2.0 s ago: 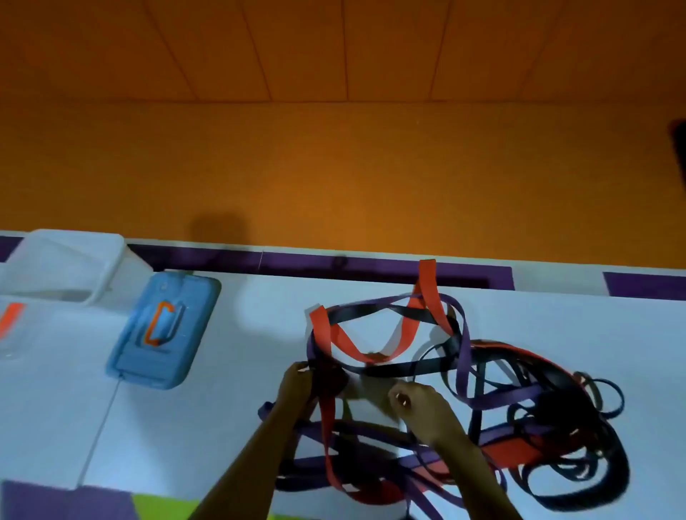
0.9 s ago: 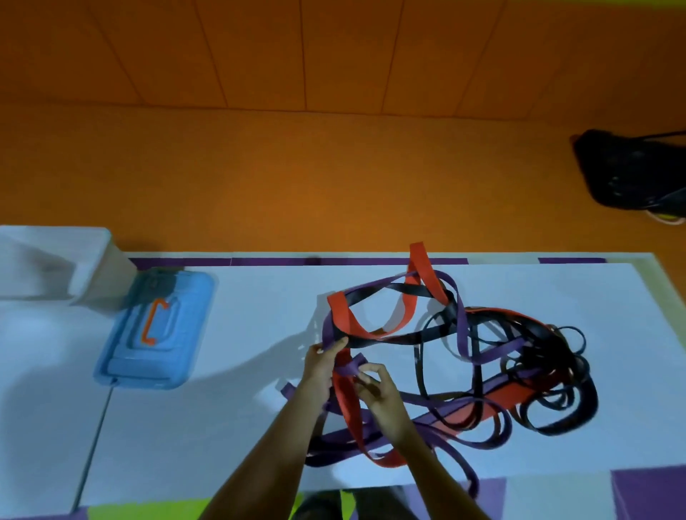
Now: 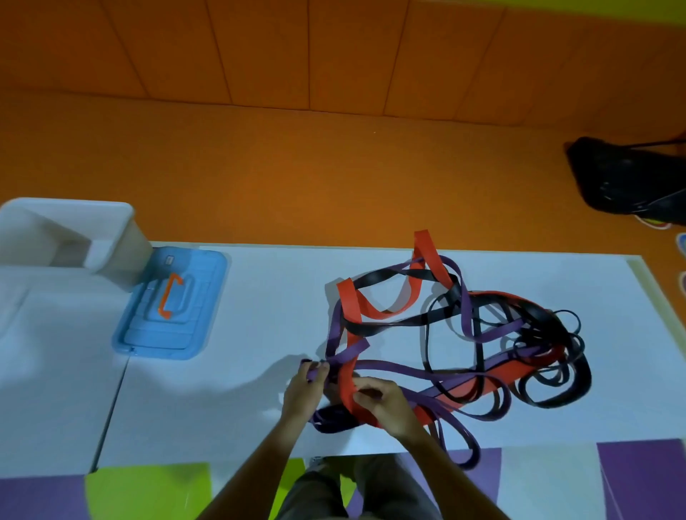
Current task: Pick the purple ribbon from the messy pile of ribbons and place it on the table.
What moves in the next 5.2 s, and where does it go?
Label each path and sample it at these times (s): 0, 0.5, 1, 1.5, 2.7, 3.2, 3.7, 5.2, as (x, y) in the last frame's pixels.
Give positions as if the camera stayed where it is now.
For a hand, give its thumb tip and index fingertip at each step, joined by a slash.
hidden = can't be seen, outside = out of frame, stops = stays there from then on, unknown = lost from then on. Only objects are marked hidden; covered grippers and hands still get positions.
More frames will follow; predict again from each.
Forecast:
purple ribbon: (359, 397) (391, 383) (368, 375) (367, 368) (355, 376) (401, 341) (382, 359) (363, 380)
left hand: (328, 364)/(324, 369) (335, 371)/(338, 353) (318, 395)/(320, 360) (320, 372)/(320, 353) (324, 378)/(304, 344) (327, 363)/(327, 355) (326, 406)/(312, 366) (305, 381)/(289, 359)
right hand: (359, 395)/(351, 383) (368, 403)/(339, 390) (357, 383)/(332, 361) (386, 358)/(388, 351) (366, 393)/(364, 373) (435, 331)/(427, 316) (416, 362)/(417, 333) (420, 384)/(437, 348)

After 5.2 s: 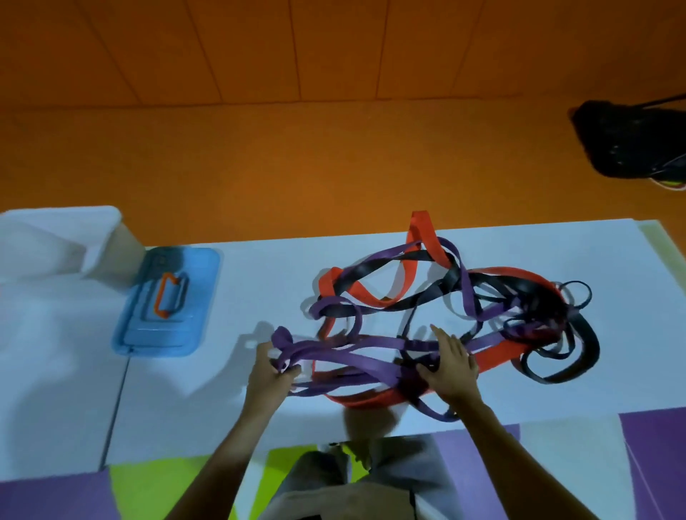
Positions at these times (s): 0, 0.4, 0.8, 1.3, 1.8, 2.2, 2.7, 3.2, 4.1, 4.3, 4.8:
purple ribbon: (359, 365) (362, 367) (366, 363) (343, 359) (347, 358) (357, 332) (373, 337) (370, 342) (376, 308) (379, 303) (385, 322)
purple ribbon: (468, 292) (468, 292) (474, 285) (404, 308) (389, 314) stops
left hand: (299, 369)/(282, 348) (307, 339)/(290, 323) (300, 317)/(295, 326) (236, 371)/(212, 370) (295, 347)/(295, 337) (302, 361)/(285, 346) (311, 370)/(298, 378) (319, 300)/(323, 305) (315, 317)/(304, 314) (354, 322)/(333, 279) (366, 310)/(364, 306)
right hand: (419, 365)/(435, 328) (423, 361)/(422, 361) (452, 346)/(448, 346) (391, 347)/(387, 327) (354, 376)/(360, 358) (377, 354)/(377, 325) (450, 322)/(440, 309) (414, 320)/(404, 293) (424, 303)/(426, 293) (400, 284)/(403, 266) (462, 343)/(450, 314)

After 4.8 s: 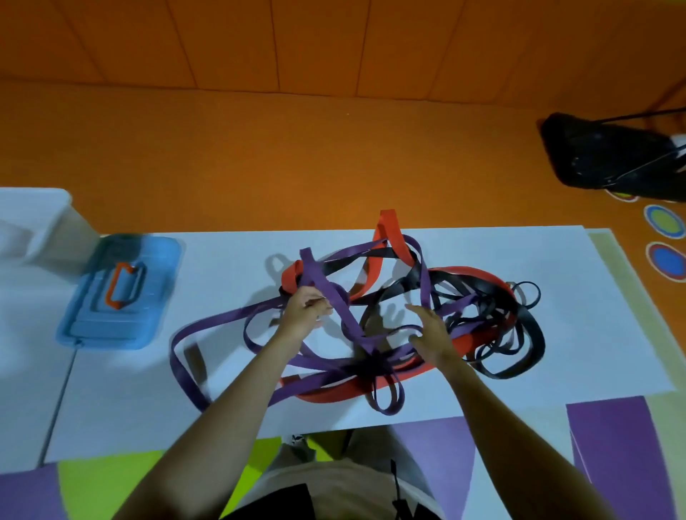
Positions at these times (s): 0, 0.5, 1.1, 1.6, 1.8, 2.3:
purple ribbon: (345, 316) (347, 328) (383, 308) (365, 300) (356, 306) (378, 298)
left hand: (327, 305)/(325, 301) (357, 329)/(332, 305) (388, 302)/(385, 293) (378, 328)/(379, 305) (367, 336)/(374, 306) (333, 352)/(326, 324)
right hand: (418, 338)/(409, 311) (412, 327)/(412, 329) (431, 309)/(423, 313) (398, 310)/(401, 300) (381, 306)/(379, 299) (420, 234)/(429, 241)

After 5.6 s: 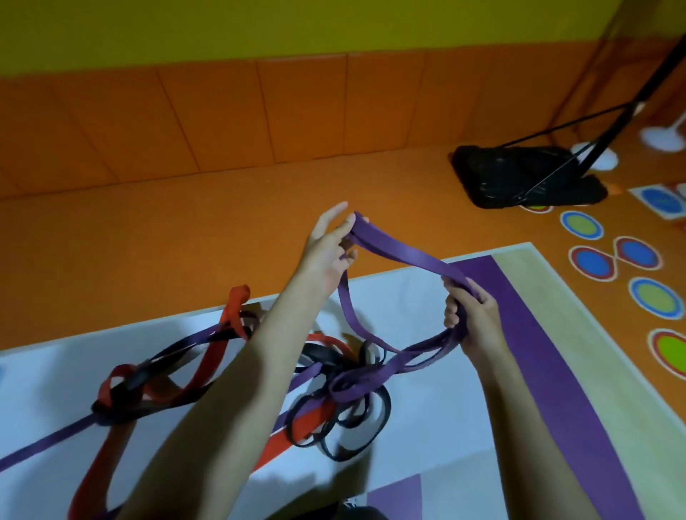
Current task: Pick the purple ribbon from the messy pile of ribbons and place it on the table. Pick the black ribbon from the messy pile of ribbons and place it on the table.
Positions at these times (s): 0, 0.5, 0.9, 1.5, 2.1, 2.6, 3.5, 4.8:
purple ribbon: (402, 306) (436, 354) (422, 368) (415, 373) (423, 371) stops
red ribbon: (188, 391) (188, 391) (188, 391) (188, 391) (188, 391) (197, 412) (189, 411) (197, 399)
left hand: (355, 219)/(350, 205) (409, 286)/(402, 281) (402, 334)/(410, 311) (372, 353)/(386, 324) (205, 423)/(218, 390) (90, 499)/(102, 467) (131, 432)/(140, 395) (201, 374)/(198, 364)
right hand: (447, 288)/(441, 284) (456, 342)/(463, 333) (448, 409)/(453, 365) (413, 372)/(413, 355) (295, 420)/(293, 399) (238, 477)/(238, 452) (223, 489)/(216, 449) (226, 365)/(222, 350)

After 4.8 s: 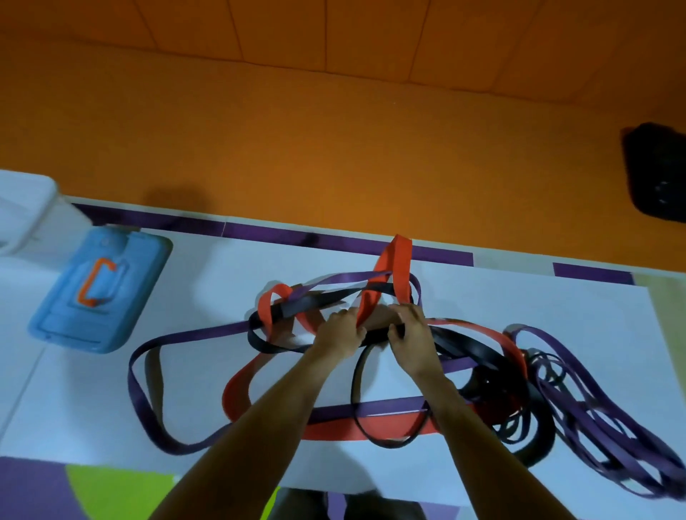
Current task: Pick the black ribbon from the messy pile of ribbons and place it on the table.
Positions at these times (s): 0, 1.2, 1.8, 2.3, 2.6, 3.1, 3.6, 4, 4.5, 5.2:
red ribbon: (354, 348) (357, 350) (336, 369) (342, 366) (346, 361) (346, 368) (346, 358) (343, 365) (341, 361) (337, 352)
black ribbon: (439, 345) (439, 345) (439, 345) (424, 343) (423, 343) (412, 335) (415, 336) (408, 338) (414, 339) (417, 340)
left hand: (363, 325)/(356, 310) (316, 345)/(294, 362) (291, 364)/(296, 342) (277, 319)/(281, 313) (292, 296)/(280, 299) (252, 286)/(256, 297) (240, 274)/(240, 295) (237, 303)/(234, 284) (255, 290)/(251, 297) (235, 295)/(210, 280)
right hand: (396, 329)/(392, 309) (435, 291)/(443, 285) (397, 357)/(398, 341) (319, 386)/(328, 376) (340, 371)/(332, 373) (338, 320)/(338, 284) (346, 327)/(357, 344) (337, 345)/(334, 326) (353, 348)/(333, 337) (354, 320)/(341, 304)

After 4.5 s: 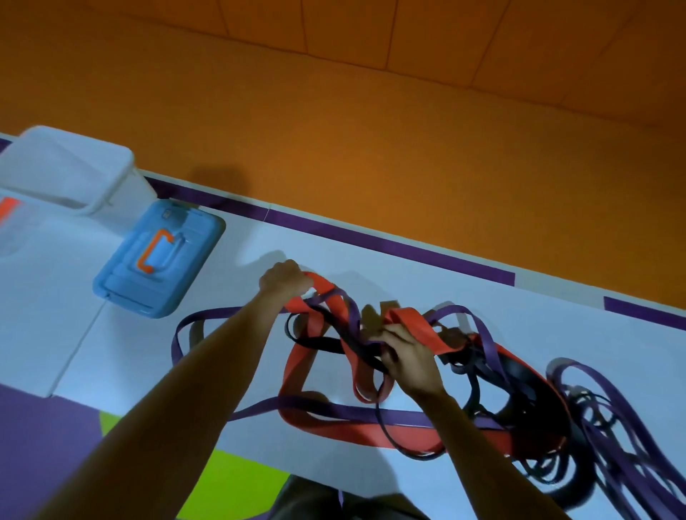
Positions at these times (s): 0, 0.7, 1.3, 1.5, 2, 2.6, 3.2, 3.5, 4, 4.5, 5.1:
purple ribbon: (343, 354) (351, 352) (348, 358) (350, 358) (349, 358) (332, 355) (310, 354) (307, 356) (312, 355) (312, 353) (307, 362)
red ribbon: (375, 365) (372, 355) (372, 351) (379, 347) (380, 348) (370, 355) (356, 349) (356, 349) (356, 349) (353, 341) (349, 346)
black ribbon: (456, 356) (458, 357) (444, 358) (448, 355) (444, 354) (437, 364) (438, 369) (438, 369) (438, 369) (436, 367) (422, 375)
left hand: (300, 281)/(295, 286) (281, 282)/(259, 264) (347, 314)/(356, 305) (341, 323)/(343, 309) (310, 327)/(302, 314) (303, 328)/(304, 323) (247, 322)/(251, 319) (209, 325)/(218, 309) (247, 289)/(245, 287) (292, 315)/(286, 307) (262, 341)/(271, 318)
right hand: (390, 354)/(372, 339) (394, 326)/(383, 307) (408, 319)/(404, 320) (421, 287)/(416, 287) (426, 301)/(424, 283) (340, 384)/(353, 352) (310, 392)/(317, 359) (279, 414)/(282, 390) (293, 418)/(297, 398) (296, 415)/(303, 399) (300, 413)/(303, 410)

